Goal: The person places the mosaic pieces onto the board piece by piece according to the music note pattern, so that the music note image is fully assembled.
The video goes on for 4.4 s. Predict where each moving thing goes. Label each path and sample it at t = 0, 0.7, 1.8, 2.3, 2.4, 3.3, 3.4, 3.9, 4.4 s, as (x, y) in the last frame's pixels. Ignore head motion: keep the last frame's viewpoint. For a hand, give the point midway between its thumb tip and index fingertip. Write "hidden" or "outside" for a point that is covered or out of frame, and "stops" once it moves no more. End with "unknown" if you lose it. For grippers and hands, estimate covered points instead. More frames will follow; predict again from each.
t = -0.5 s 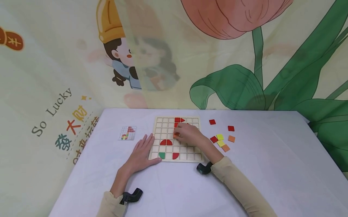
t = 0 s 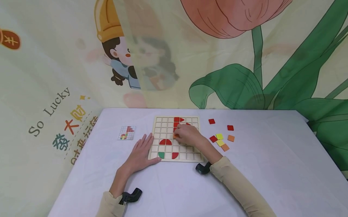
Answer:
light green square tile: (206, 143) (206, 143) (206, 143) (205, 143) (205, 143) (194, 139) (187, 140) (175, 143) (175, 143)
right hand: (175, 139) (175, 137) (207, 141) (206, 147) (207, 147) (193, 143) (187, 143) (175, 147) (175, 147)

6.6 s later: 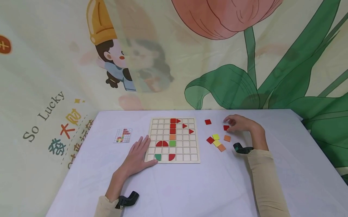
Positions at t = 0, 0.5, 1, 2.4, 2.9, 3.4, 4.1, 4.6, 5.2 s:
red square tile: (226, 128) (226, 127) (225, 122) (187, 131) (182, 126) (179, 126) stops
right hand: (225, 128) (226, 130) (223, 125) (186, 133) (180, 127) (177, 127) (185, 119) (210, 115) (208, 120)

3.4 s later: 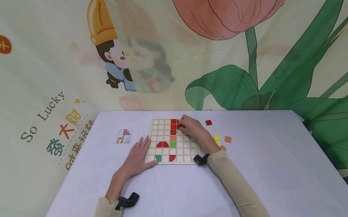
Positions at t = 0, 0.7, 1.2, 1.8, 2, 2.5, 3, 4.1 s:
red square tile: (209, 122) (209, 122) (209, 122) (209, 122) (209, 122) (208, 123) (209, 124) (198, 123)
right hand: (178, 128) (186, 119) (211, 116) (209, 121) (208, 122) (208, 125) (207, 127) (194, 126)

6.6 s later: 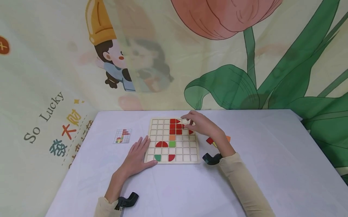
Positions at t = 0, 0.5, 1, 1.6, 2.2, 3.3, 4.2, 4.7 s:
red square tile: (209, 140) (209, 140) (209, 140) (210, 140) (210, 135) (192, 129) (187, 130) (186, 133)
right hand: (182, 124) (203, 138) (208, 140) (208, 143) (208, 139) (193, 133) (186, 135) (185, 136)

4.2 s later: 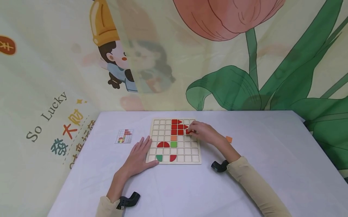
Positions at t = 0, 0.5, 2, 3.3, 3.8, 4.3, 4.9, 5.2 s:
right hand: (188, 136) (187, 136) (185, 136) (193, 125) (195, 126) (216, 135) (222, 141) (221, 143)

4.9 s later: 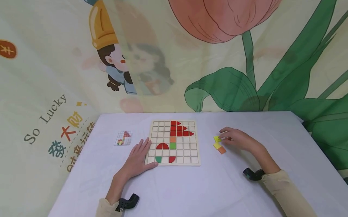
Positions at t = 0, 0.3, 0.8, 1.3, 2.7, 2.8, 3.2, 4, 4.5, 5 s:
yellow square tile: (217, 139) (217, 138) (219, 137) (220, 137) (169, 149) (165, 153) (165, 159) stops
right hand: (221, 142) (220, 144) (222, 143) (222, 142) (169, 153) (166, 155) (164, 162) (165, 164) (164, 164) (166, 158)

